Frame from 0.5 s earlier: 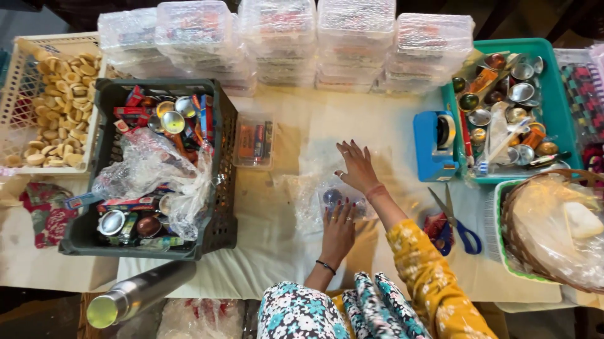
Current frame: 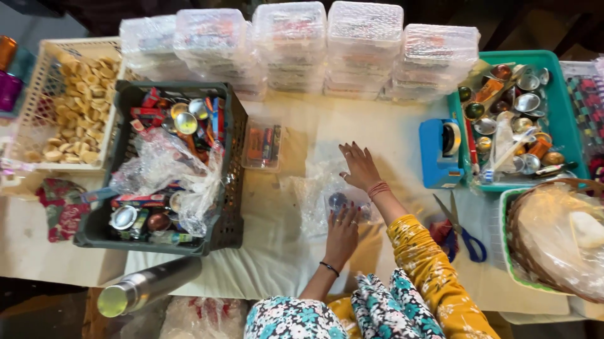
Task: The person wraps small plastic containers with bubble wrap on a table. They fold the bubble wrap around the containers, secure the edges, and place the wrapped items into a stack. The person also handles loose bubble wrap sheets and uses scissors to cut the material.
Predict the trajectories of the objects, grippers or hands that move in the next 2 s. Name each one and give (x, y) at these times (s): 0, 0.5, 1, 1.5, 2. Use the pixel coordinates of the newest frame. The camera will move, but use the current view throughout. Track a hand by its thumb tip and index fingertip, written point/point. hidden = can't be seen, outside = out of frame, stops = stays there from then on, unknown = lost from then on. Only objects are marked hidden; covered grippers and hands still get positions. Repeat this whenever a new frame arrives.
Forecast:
right hand: (341, 173)/(340, 145) (368, 159)/(369, 151) (378, 168)/(374, 164) (330, 169)/(327, 149) (354, 196)/(351, 193)

